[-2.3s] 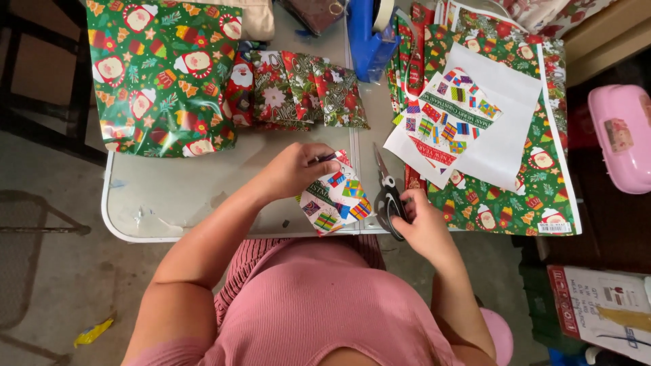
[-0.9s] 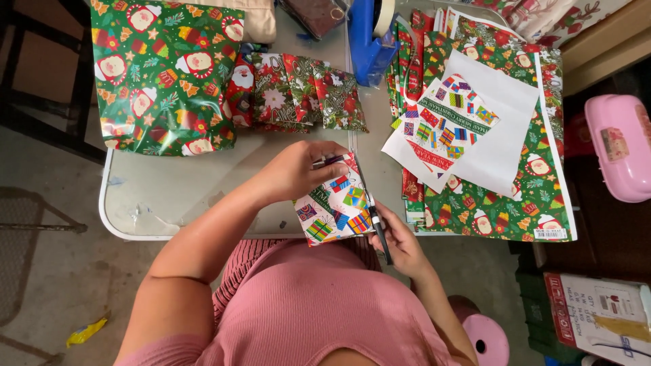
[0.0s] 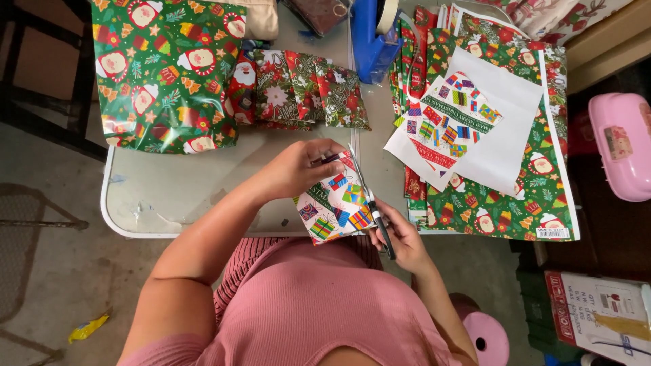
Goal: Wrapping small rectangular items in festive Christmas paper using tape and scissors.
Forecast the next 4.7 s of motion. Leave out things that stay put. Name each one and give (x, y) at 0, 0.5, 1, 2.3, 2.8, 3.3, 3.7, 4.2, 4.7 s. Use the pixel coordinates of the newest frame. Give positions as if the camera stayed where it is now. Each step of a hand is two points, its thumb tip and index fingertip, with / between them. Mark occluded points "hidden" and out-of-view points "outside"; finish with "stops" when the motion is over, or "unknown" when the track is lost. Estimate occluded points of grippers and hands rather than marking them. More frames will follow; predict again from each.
small parcel wrapped in white gift-print paper: (334, 203) (300, 199) (287, 73) (268, 83) stops
black and white scissors: (373, 207) (381, 186) (380, 175) stops
white gift-print wrapping sheet with red New Year stripe: (449, 122) (449, 122) (449, 122) (449, 122) (453, 116) (455, 118) (396, 148) (298, 198) (292, 184)
left hand: (343, 168)/(344, 159) (285, 188)/(283, 165) (265, 85)/(235, 52) outside (343, 162)/(352, 147) (360, 190)/(370, 161) (352, 197)/(356, 160) (283, 225)/(299, 227) (262, 225)/(288, 208)
right hand: (378, 231)/(374, 201) (389, 206)/(394, 187) (389, 200)/(395, 181) (385, 202)/(393, 184) (415, 146)/(433, 133) (412, 133)/(424, 132) (412, 164)/(434, 140) (347, 210)/(364, 178) (341, 215)/(331, 216)

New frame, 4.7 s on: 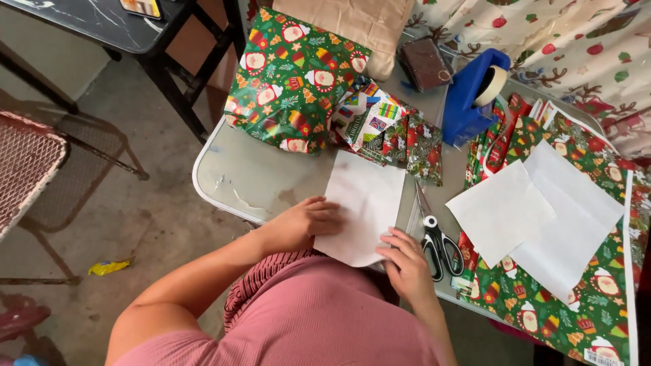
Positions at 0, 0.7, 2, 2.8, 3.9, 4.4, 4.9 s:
white gift-print wrapping sheet with red New Year stripe: (360, 208) (366, 200) (367, 196) (367, 195) (365, 201) (362, 206) (365, 208)
left hand: (313, 235)/(343, 228) (333, 222)/(332, 189) (370, 251)/(385, 227) (342, 269)/(353, 221) (354, 197)/(342, 162) (357, 206)/(343, 167) (359, 270)/(358, 230)
right hand: (387, 254)/(377, 251) (392, 236)/(398, 226) (385, 238)/(391, 227) (370, 230)/(380, 227) (380, 245)/(389, 236) (384, 248)/(390, 238) (364, 243)/(363, 233)

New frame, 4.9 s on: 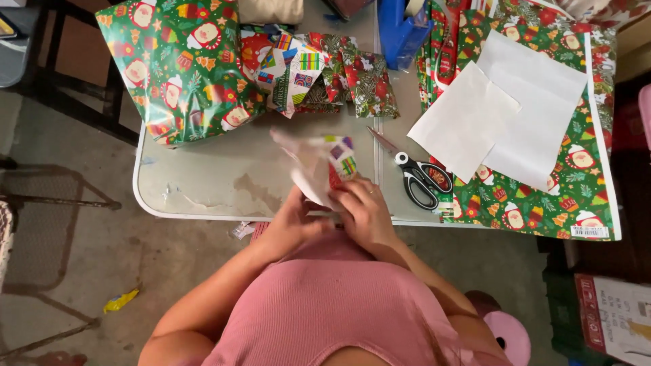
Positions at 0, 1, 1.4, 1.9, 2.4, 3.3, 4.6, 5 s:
left hand: (335, 230)/(324, 191) (304, 198)/(302, 190) (298, 178)/(291, 161) (298, 193)/(296, 180) (299, 191)/(292, 171) (301, 200)/(281, 172) (310, 197)/(317, 192) (324, 209)/(318, 184)
right hand: (333, 203)/(329, 193) (353, 203)/(357, 199) (357, 184)/(361, 186) (348, 181)/(365, 189) (349, 182)/(365, 189) (350, 180)/(365, 191) (357, 179)/(345, 170) (325, 201)/(326, 190)

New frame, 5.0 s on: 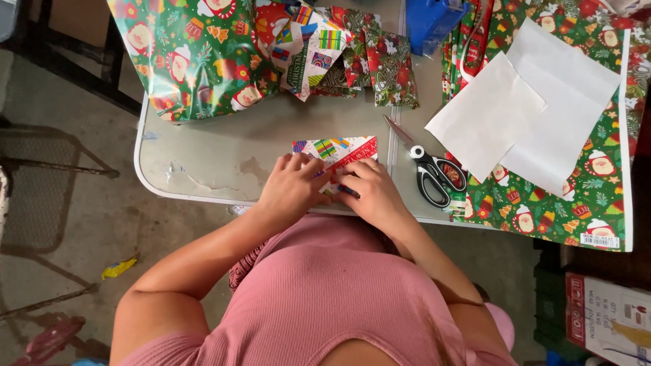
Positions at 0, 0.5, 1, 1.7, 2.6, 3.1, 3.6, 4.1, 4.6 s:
strip of clear tape: hidden hidden hidden (444, 61) (427, 66) (348, 158) stops
left hand: (333, 201)/(328, 174) (302, 205)/(302, 178) (303, 192)/(310, 169) (410, 91)/(398, 101) (426, 21)/(413, 31) (320, 151)/(312, 159) (323, 160)/(312, 164) stops
right hand: (334, 192)/(336, 181) (380, 195)/(380, 176) (451, 66)/(460, 65) (453, 82)/(451, 90) (429, 93)/(431, 105) (372, 162)/(378, 172) (364, 161)/(379, 167) (358, 164)/(377, 166) (382, 160)/(398, 158)

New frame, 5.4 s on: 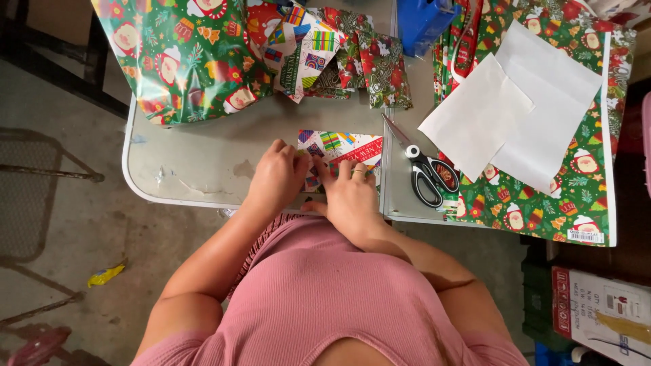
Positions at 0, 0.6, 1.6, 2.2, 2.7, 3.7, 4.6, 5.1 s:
white gift-print wrapping sheet with red New Year stripe: (340, 159) (341, 159) (360, 143) (379, 160) (359, 148) (341, 154) stops
left hand: (305, 158)/(293, 163) (296, 154)/(295, 139) (352, 191)/(357, 185) (324, 174)/(326, 181) (345, 183)/(355, 175) (340, 196)/(333, 193) (337, 187)/(323, 189) (319, 187)/(294, 180)
right hand: (301, 209)/(319, 158) (299, 203)/(309, 160) (379, 176)/(394, 151) (397, 176)/(436, 137) (382, 173)/(381, 174) (362, 195)/(368, 196) (360, 192)/(372, 193) (360, 191)/(356, 194)

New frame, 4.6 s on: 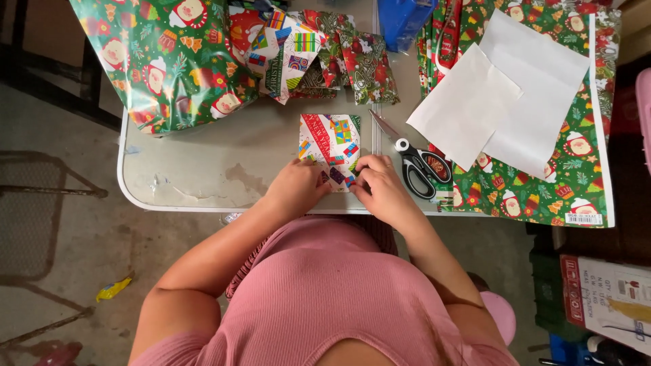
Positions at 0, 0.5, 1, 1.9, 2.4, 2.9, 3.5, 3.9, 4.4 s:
strip of clear tape: hidden hidden hidden hidden (412, 48) (407, 40) (346, 109) (335, 175) (330, 185)
left hand: (329, 185)/(316, 188) (311, 185)/(286, 180) (323, 211)/(326, 200) (315, 210)/(311, 196) (327, 173)/(320, 172) (421, 15)/(401, 24) (325, 93)/(313, 107) (344, 205)/(338, 172) (315, 193)/(316, 178)
right hand: (352, 188)/(363, 188) (352, 187)/(348, 190) (334, 186)/(352, 190) outside (418, 58)/(415, 62) (400, 60)/(396, 62) (370, 129)/(369, 130) (341, 177)/(349, 185) (342, 190)/(342, 189)

